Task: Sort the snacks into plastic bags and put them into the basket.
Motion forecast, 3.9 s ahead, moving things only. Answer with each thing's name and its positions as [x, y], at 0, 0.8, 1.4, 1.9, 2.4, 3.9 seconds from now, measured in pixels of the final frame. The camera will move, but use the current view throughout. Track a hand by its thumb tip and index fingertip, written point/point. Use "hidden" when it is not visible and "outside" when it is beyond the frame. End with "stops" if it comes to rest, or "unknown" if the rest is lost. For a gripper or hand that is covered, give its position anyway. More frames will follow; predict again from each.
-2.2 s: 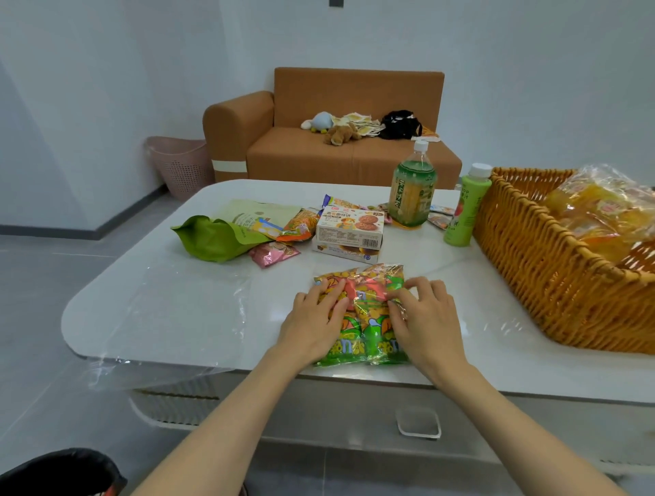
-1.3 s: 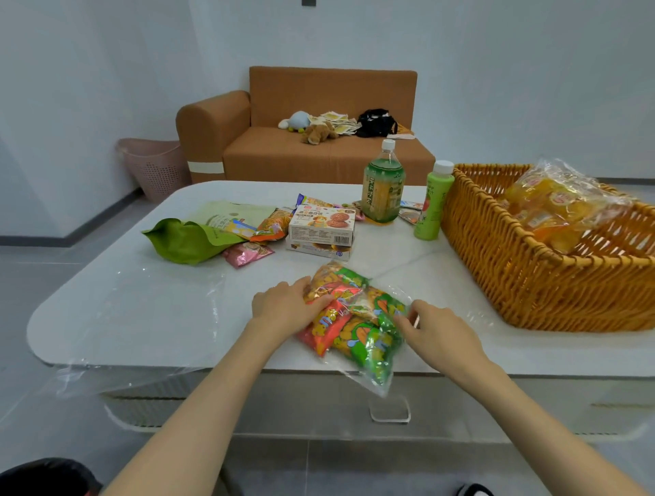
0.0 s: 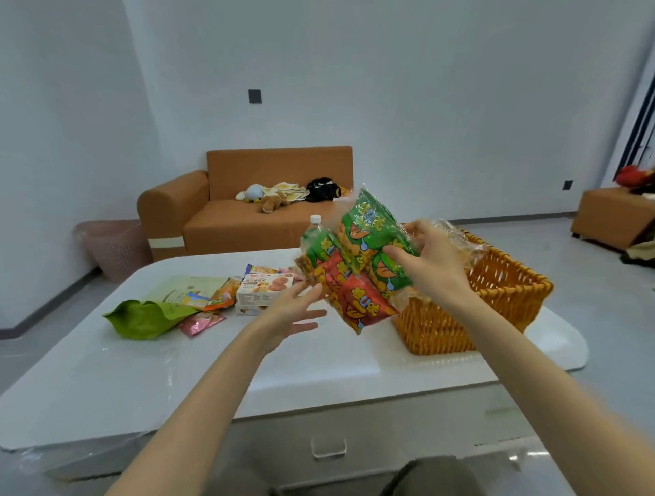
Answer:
clear bag of green and red snack packets: [358, 261] [428, 229] [408, 252] [414, 256] [411, 250] [380, 259]
clear plastic bag: [107, 394] hidden hidden hidden [336, 278] [219, 399]
left hand: [325, 284]/[323, 281] [404, 247]/[390, 237] [393, 253]/[387, 241] [393, 252]/[386, 241] [392, 251]/[381, 242] [148, 433]/[155, 391]
right hand: [380, 244]/[394, 234] [445, 204]/[462, 205] [415, 232]/[425, 228] [409, 266]/[413, 241] [415, 244]/[409, 229] [204, 377]/[200, 359]

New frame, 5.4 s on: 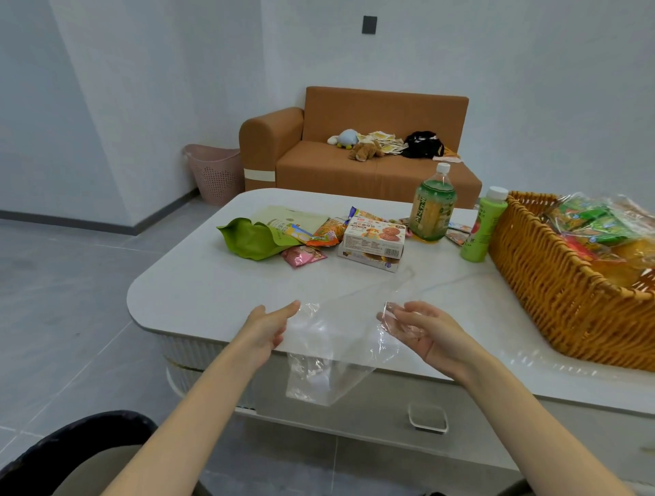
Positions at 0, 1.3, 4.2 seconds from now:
clear plastic bag: [358, 307] [367, 311] [424, 334]
left hand: [301, 304]/[268, 306] [291, 290]/[303, 293] [351, 265]/[357, 267]
right hand: [392, 316]/[402, 307] [428, 302]/[424, 303] [383, 335]/[384, 281]

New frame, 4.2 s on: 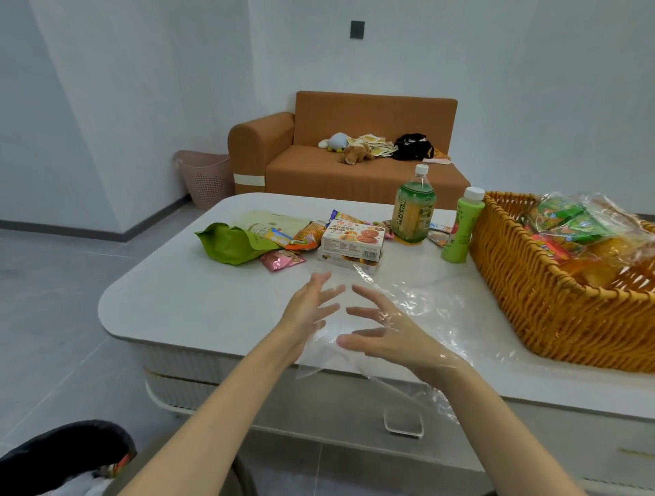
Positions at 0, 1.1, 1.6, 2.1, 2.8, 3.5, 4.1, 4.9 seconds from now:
clear plastic bag: [389, 337] [277, 299] [266, 306] [265, 324] [265, 333] [263, 339] [262, 359] [258, 366]
orange snack packet: [306, 236] [306, 236] [306, 236] [313, 252] [328, 265] [313, 286] [345, 304] [340, 323]
yellow and blue snack packet: [270, 234] [270, 234] [270, 234] [286, 268] [314, 291] [300, 300] [338, 327] [355, 339]
pink snack packet: [281, 260] [281, 260] [281, 260] [295, 290] [332, 328] stops
left hand: [318, 268]/[327, 270] [229, 258]/[238, 264] [231, 257]/[239, 264] [225, 259]/[232, 268] [234, 262]/[241, 273] [234, 266]/[240, 274] [231, 276]/[241, 288] [218, 276]/[231, 286]
right hand: [341, 339]/[350, 283] [330, 249]/[331, 241] [271, 257]/[275, 233] [285, 284]/[286, 270] [318, 274]/[335, 248] [299, 300]/[318, 283] [319, 291]/[344, 308] [314, 306]/[341, 305]

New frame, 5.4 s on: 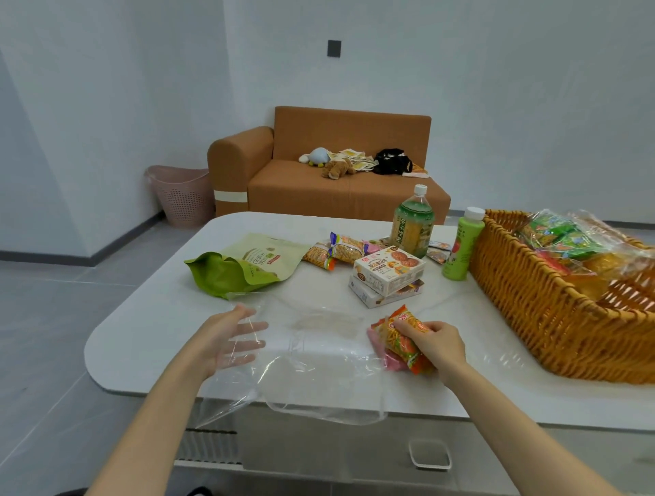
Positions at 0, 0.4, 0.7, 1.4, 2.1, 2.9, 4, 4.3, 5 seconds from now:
clear plastic bag: [307, 363] [321, 346] [367, 348] [382, 339] [316, 324] [312, 315] [330, 338] stops
orange snack packet: [403, 340] [429, 315] [379, 350] [335, 371] [280, 349] stops
orange snack packet: [319, 257] [319, 257] [319, 257] [319, 257] [319, 257] [315, 253] [281, 293] [256, 304] [279, 317]
purple-edged snack packet: [347, 248] [347, 248] [347, 248] [347, 248] [347, 248] [339, 243] [400, 323] [409, 334] [347, 320]
yellow and blue snack packet: [400, 361] [419, 354] stops
left hand: [246, 303]/[258, 313] [251, 294]/[260, 300] [308, 293]/[317, 294] [321, 281]/[337, 280] [259, 278]/[263, 285] [279, 273]/[284, 277] [271, 270]/[274, 279] [248, 278]/[255, 290] [286, 290]/[298, 305]
right hand: [394, 317]/[413, 327] [416, 303]/[435, 296] [369, 346]/[379, 324] [349, 366]/[341, 349] [353, 249]/[353, 245] [322, 258]/[330, 244] [376, 306]/[392, 294] [389, 316]/[397, 326] [346, 316]/[340, 324]

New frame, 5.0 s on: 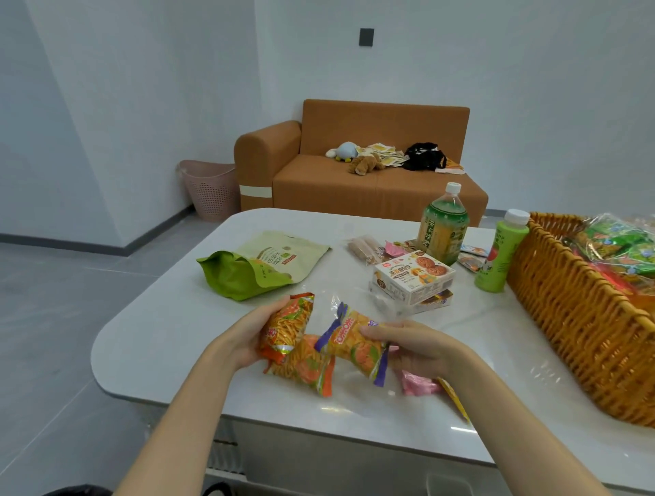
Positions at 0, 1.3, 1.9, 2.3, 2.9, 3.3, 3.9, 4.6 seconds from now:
clear plastic bag: [338, 353] [361, 359] [366, 372] [384, 391] [384, 391] [384, 391] [384, 386] [376, 380]
orange snack packet: [304, 366] [304, 366] [304, 366] [304, 366] [304, 366] [304, 366] [320, 396] [329, 392]
orange snack packet: [286, 326] [306, 324] [314, 324] [317, 307] [416, 309] [471, 324] [417, 364] [365, 334]
purple-edged snack packet: [354, 343] [347, 332] [350, 358] [340, 369] [340, 369] [340, 369] [353, 357] [335, 343]
left hand: [294, 298]/[307, 314] [299, 294]/[313, 307] [306, 291]/[317, 304] [302, 277]/[309, 287] [396, 303]/[386, 306] [371, 294]/[377, 294] [359, 377]/[335, 313] [364, 362]/[320, 289]
right hand: [358, 332]/[352, 339] [360, 321]/[360, 318] [349, 353]/[351, 360] [442, 323]/[437, 314] [439, 317]/[435, 315] [481, 315]/[478, 309] [422, 359]/[421, 369] [379, 331]/[359, 333]

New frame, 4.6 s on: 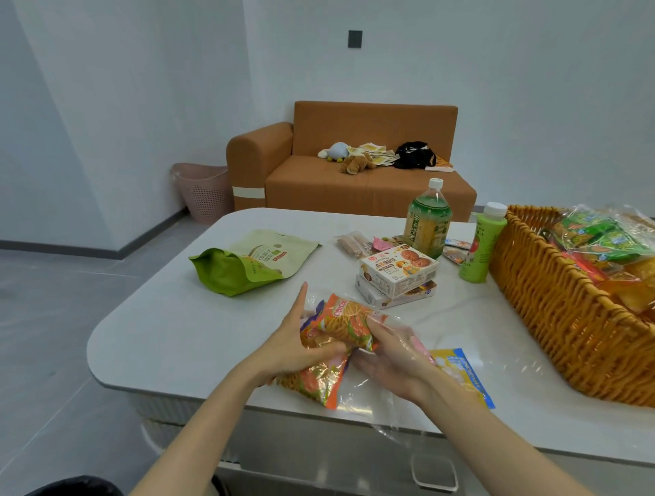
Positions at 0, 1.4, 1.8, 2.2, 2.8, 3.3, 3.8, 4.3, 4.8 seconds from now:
clear plastic bag: [358, 363] [370, 349] [373, 346] [365, 363] [363, 360] [373, 367] [367, 366] [352, 364] [322, 355]
orange snack packet: [315, 377] [324, 366] [334, 361] [326, 389] [324, 381] [343, 393] [335, 388] [313, 382] [255, 348]
orange snack packet: [349, 322] [354, 315] [363, 310] [354, 335] [350, 324] [347, 322] [343, 320] [325, 321] [308, 308]
purple-edged snack packet: [314, 324] [309, 315] [323, 315] [316, 318] [308, 317] [317, 331] [327, 346] [336, 361] hidden
pink snack packet: [416, 346] [416, 346] [416, 346] [416, 346] [416, 346] [416, 346] [416, 346] [416, 346] [402, 344]
left hand: [346, 346]/[306, 280] [331, 360]/[314, 301] [339, 354]/[323, 289] [341, 364]/[327, 305] [337, 349]/[325, 299] [359, 360]/[350, 326] [350, 328]/[335, 322] [325, 311]/[314, 285] [315, 335]/[335, 305]
right hand: [363, 318]/[344, 322] [361, 358]/[353, 330] [377, 334]/[391, 343] [383, 352]/[378, 363] [368, 360]/[349, 333] [361, 322]/[352, 312] [361, 326]/[359, 322] [401, 337]/[390, 336] [397, 355]/[384, 346]

